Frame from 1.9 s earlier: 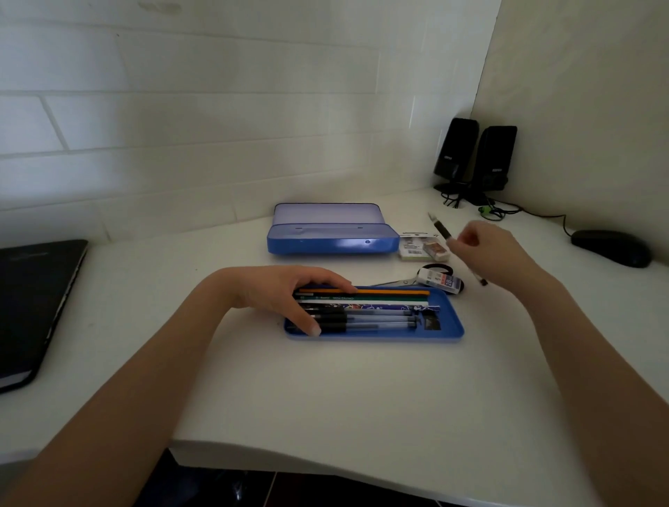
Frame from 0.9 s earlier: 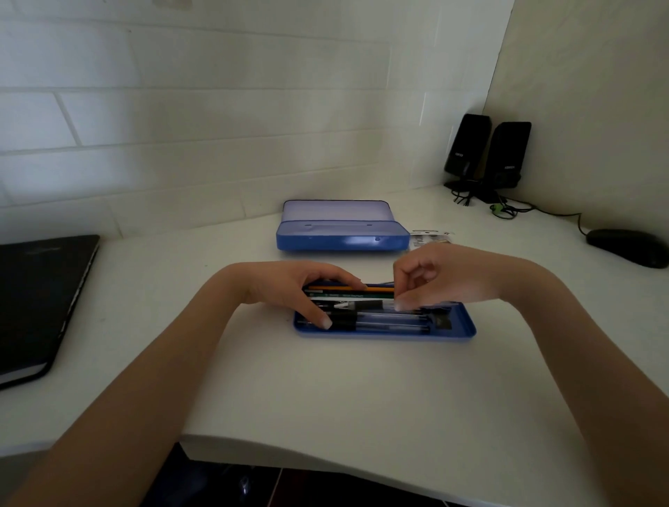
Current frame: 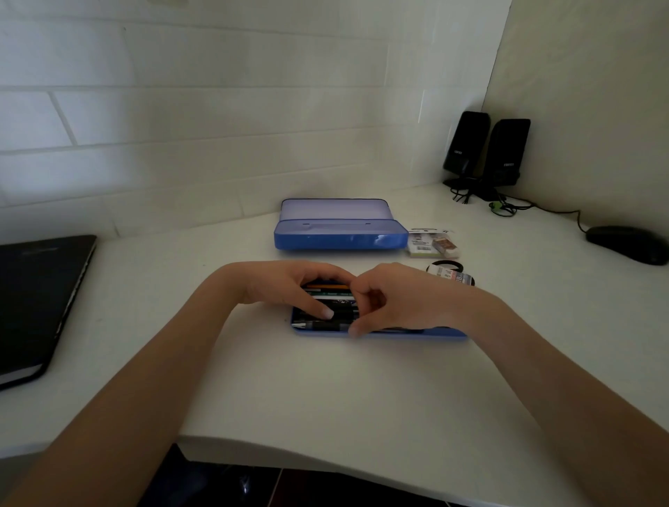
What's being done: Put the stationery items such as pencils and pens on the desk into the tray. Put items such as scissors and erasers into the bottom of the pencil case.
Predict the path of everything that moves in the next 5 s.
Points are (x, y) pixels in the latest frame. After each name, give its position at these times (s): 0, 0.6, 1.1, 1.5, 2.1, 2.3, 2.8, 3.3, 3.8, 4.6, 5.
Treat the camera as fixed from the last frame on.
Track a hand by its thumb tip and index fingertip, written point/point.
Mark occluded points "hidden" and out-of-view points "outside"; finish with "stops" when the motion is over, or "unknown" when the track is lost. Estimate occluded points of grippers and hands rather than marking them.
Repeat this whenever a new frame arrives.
clear pen with black grip: (345, 327) (359, 329) (359, 329) hidden hidden hidden hidden hidden hidden hidden hidden
blue tray with pens and pencils: (361, 314) (383, 312) (383, 312) (382, 313) (370, 304) (360, 290) (271, 252) (313, 231) stops
blue hinged pencil case: (340, 228) (340, 228) (338, 228) (336, 229) (346, 215) (362, 185) (352, 265) (355, 306) (359, 305) (330, 299) (341, 300)
white 2B eraser: (451, 275) (451, 275) (451, 275) (451, 275) (451, 275) (451, 275) (451, 275) (451, 275) (445, 267) (492, 264) hidden
left hand: (332, 318)/(361, 290) (337, 339)/(369, 277) (338, 322)/(367, 275) (346, 328)/(367, 273) (334, 328)/(357, 265) (329, 317)/(345, 260) (289, 273)/(295, 248) (281, 266)/(288, 248) (275, 249)/(285, 232) (277, 233)/(274, 244) (288, 235)/(286, 242)
right hand: (343, 330)/(368, 316) (396, 245)/(396, 217) (380, 241)/(376, 227) (377, 244)/(372, 242) (399, 218)/(393, 220) (421, 204)/(410, 206) (433, 286)/(418, 285) (431, 341)/(415, 341) (429, 266)/(420, 256) (469, 259)/(469, 260) (428, 284)/(431, 258)

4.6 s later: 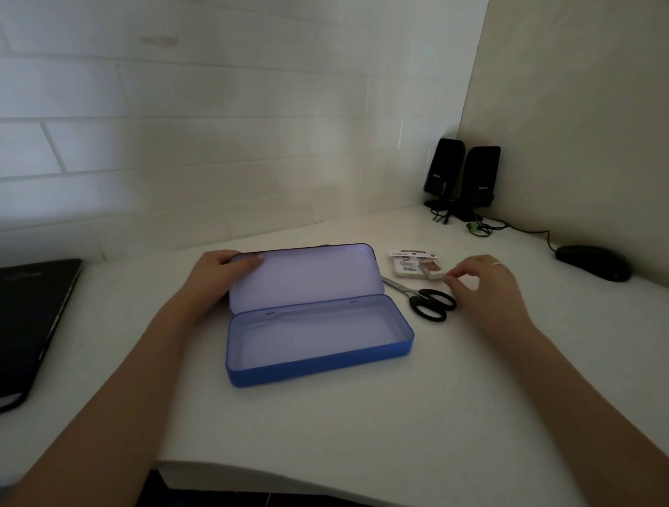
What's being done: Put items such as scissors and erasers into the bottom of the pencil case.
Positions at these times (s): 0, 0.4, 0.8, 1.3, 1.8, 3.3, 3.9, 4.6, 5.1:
blue hinged pencil case: (315, 319) (325, 320) stops
black-handled scissors: (419, 298) (414, 293) (414, 293) (402, 271) (327, 334) (310, 344) (324, 342) stops
white 2B eraser: (467, 283) hidden hidden hidden (456, 298) (456, 298) (425, 312) (387, 329) (403, 341)
left hand: (263, 255)/(259, 266) (273, 257)/(271, 264) (271, 256)/(266, 268) (276, 259)/(273, 268) (276, 260)/(276, 264) (278, 261)/(272, 271) stops
right hand: (446, 278)/(446, 280) (407, 303)/(411, 278) (410, 312)/(412, 299) (405, 282)/(417, 281) (343, 341)/(348, 339) (328, 332)/(314, 335) (437, 295)/(459, 278) (382, 348)/(362, 322) (380, 327)/(383, 341)

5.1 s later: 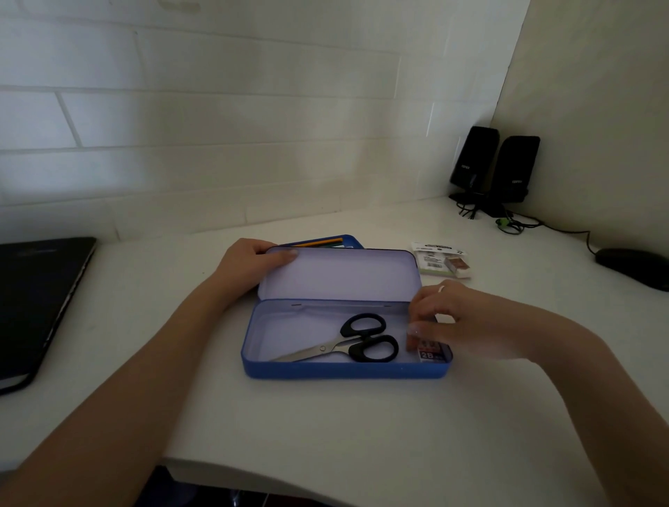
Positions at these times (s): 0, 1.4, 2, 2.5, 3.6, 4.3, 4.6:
white 2B eraser: (432, 350) (432, 350) (432, 350) (432, 350) (432, 350) (432, 350) (428, 330)
small eraser in brown sleeve: (458, 267) (391, 317) (392, 312) (397, 311) (407, 309) (413, 315) (413, 315)
right hand: (404, 327)/(406, 342) (388, 320)/(374, 315) (389, 310)/(375, 305) (405, 331)/(420, 324) (392, 312)/(382, 310) (409, 313)/(389, 299) (408, 341)/(392, 299)

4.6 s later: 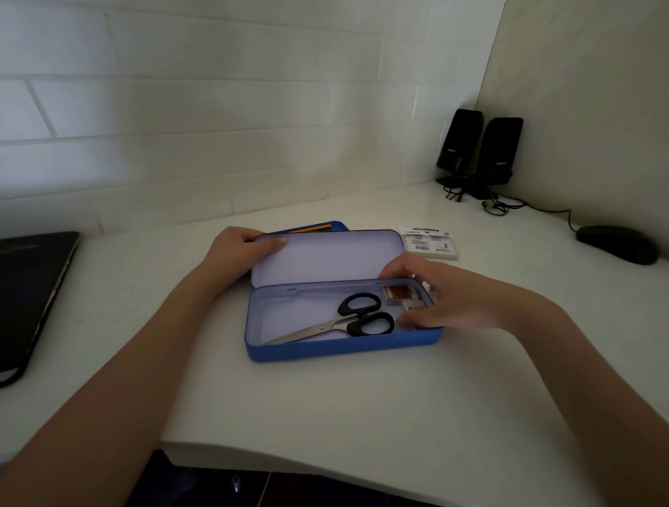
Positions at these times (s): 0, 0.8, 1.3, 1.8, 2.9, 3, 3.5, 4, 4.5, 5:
blue hinged pencil case: (338, 298) (340, 298) (341, 298) (338, 299) (339, 298) (339, 297) (339, 296) (342, 293) (331, 265) (334, 265)
black-handled scissors: (338, 322) (338, 322) (338, 322) (348, 318) (353, 320) stops
white packet with barcode label: (429, 243) (429, 243) (429, 243) (429, 243) (429, 243) (429, 243) (418, 241) (429, 235) (304, 259) (298, 291)
left hand: (284, 238)/(277, 251) (284, 240)/(279, 251) (285, 239)/(280, 249) (284, 239)/(278, 250) (284, 239)/(278, 250) (284, 239)/(278, 250) (286, 235)/(282, 237) (286, 225)/(276, 236) (260, 213)/(251, 241) (259, 209)/(251, 235)
right hand: (397, 321)/(381, 281) (395, 312)/(369, 294) (395, 301)/(384, 296) (379, 314)/(367, 298) (424, 256)/(421, 223) (415, 261)/(414, 229) (404, 244)/(414, 233) (419, 238)/(436, 228) (295, 275)/(306, 252) (303, 297)/(300, 268)

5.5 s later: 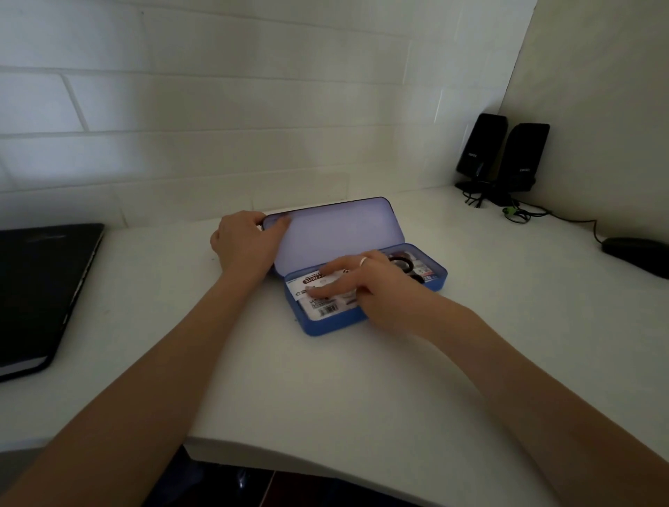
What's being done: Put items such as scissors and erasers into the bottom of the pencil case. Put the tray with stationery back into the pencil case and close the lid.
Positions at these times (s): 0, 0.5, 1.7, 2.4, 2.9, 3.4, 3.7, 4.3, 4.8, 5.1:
blue tray with pens and pencils: hidden hidden (295, 228) (346, 223) (364, 266) (363, 273) (402, 282) (411, 281) stops
blue hinged pencil case: (351, 268) (349, 269) (431, 256) (382, 257) (358, 265) (359, 266) (397, 274) (406, 275) stops
left hand: (284, 208)/(274, 229) (287, 212)/(276, 232) (288, 251)/(241, 184) (332, 253)/(295, 181) (338, 290)/(333, 228) (334, 299)/(335, 248) (378, 310)/(374, 262) (337, 315)/(358, 257) (345, 312)/(364, 255) (346, 312)/(369, 262)
right hand: (360, 284)/(310, 284) (407, 240)/(383, 221) (492, 257)/(479, 241) (436, 253)/(434, 237) (425, 242)/(415, 246) (426, 257)/(412, 253) (463, 265)/(449, 264) (390, 252)/(385, 251) (443, 287)/(423, 279) (439, 291)/(422, 284)

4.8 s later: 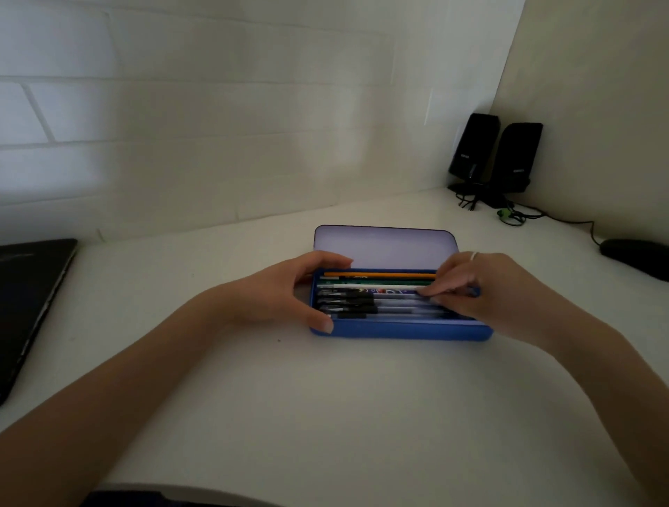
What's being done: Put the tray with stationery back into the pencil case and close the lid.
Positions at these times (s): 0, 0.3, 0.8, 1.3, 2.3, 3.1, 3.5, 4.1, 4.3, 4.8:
blue hinged pencil case: (395, 285) (395, 287) (398, 287) (398, 287) (398, 287) (398, 287) (397, 286) (399, 285) (403, 303) (399, 304)
left hand: (331, 331)/(352, 268) (333, 332)/(357, 275) (332, 333)/(360, 288) (332, 302)/(360, 287) (322, 297)/(357, 274) (318, 295)/(355, 272) (314, 268)/(315, 236) (312, 278)/(323, 250) (306, 279)/(327, 266) (351, 299)/(364, 268)
right hand: (435, 301)/(414, 293) (431, 305)/(414, 298) (442, 304)/(448, 306) (443, 304)/(454, 306) (435, 306)/(458, 318) (443, 285)/(446, 306) (449, 255)/(463, 238) (497, 217)/(465, 233) (503, 217)/(499, 255) (423, 265)/(417, 263)

